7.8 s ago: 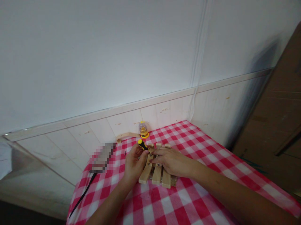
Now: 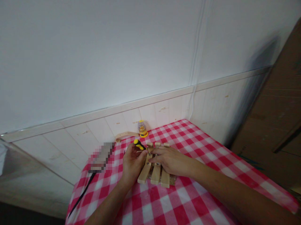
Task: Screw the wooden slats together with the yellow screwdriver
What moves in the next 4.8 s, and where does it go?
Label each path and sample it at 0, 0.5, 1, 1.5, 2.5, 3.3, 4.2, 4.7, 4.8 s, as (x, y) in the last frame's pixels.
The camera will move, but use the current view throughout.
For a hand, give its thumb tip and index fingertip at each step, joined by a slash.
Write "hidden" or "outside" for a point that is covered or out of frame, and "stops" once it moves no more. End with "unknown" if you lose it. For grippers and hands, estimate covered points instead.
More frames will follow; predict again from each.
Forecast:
left hand: (149, 147)/(142, 147) (150, 148)/(144, 147) (149, 148)/(145, 148) (146, 148)/(142, 149) (145, 151)/(143, 152) (148, 152)/(144, 154) (151, 154)/(146, 150) (148, 155)/(144, 153) (146, 151)/(142, 150)

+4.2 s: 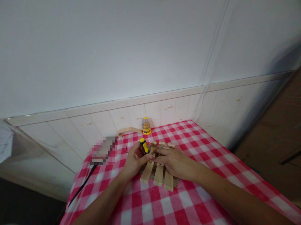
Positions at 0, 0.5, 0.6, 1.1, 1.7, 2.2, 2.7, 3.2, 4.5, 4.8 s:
yellow and black screwdriver: (145, 147) (146, 146) (143, 144) (143, 142) (145, 142) (145, 141) (148, 142) (149, 142) (144, 145) (145, 147)
left hand: (155, 154)/(150, 149) (152, 154)/(148, 151) (150, 150)/(146, 149) (151, 146)/(146, 145) (152, 147)/(147, 145) (152, 147)/(150, 146) (150, 147)/(143, 132) (149, 147)/(145, 133) (151, 150)/(140, 133) (151, 152)/(142, 137)

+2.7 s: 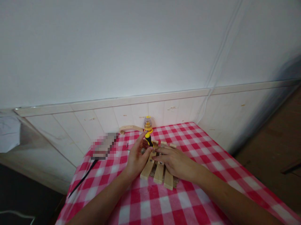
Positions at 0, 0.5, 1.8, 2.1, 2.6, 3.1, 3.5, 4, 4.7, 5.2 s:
left hand: (152, 145)/(145, 131) (151, 146)/(147, 131) (152, 149)/(142, 131) (152, 150)/(144, 135) (153, 152)/(149, 137) (151, 145)/(140, 131) (153, 146)/(143, 133) (152, 147)/(144, 134) (152, 147)/(146, 133) (153, 146)/(142, 132)

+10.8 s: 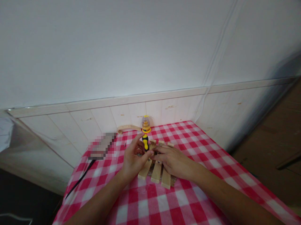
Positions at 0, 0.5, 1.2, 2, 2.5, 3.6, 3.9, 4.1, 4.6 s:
left hand: (151, 149)/(144, 133) (151, 150)/(146, 135) (149, 145)/(140, 130) (150, 146)/(142, 131) (150, 145)/(145, 132) (150, 146)/(141, 144) (151, 148)/(142, 145) (151, 149)/(141, 134) (149, 151)/(142, 137)

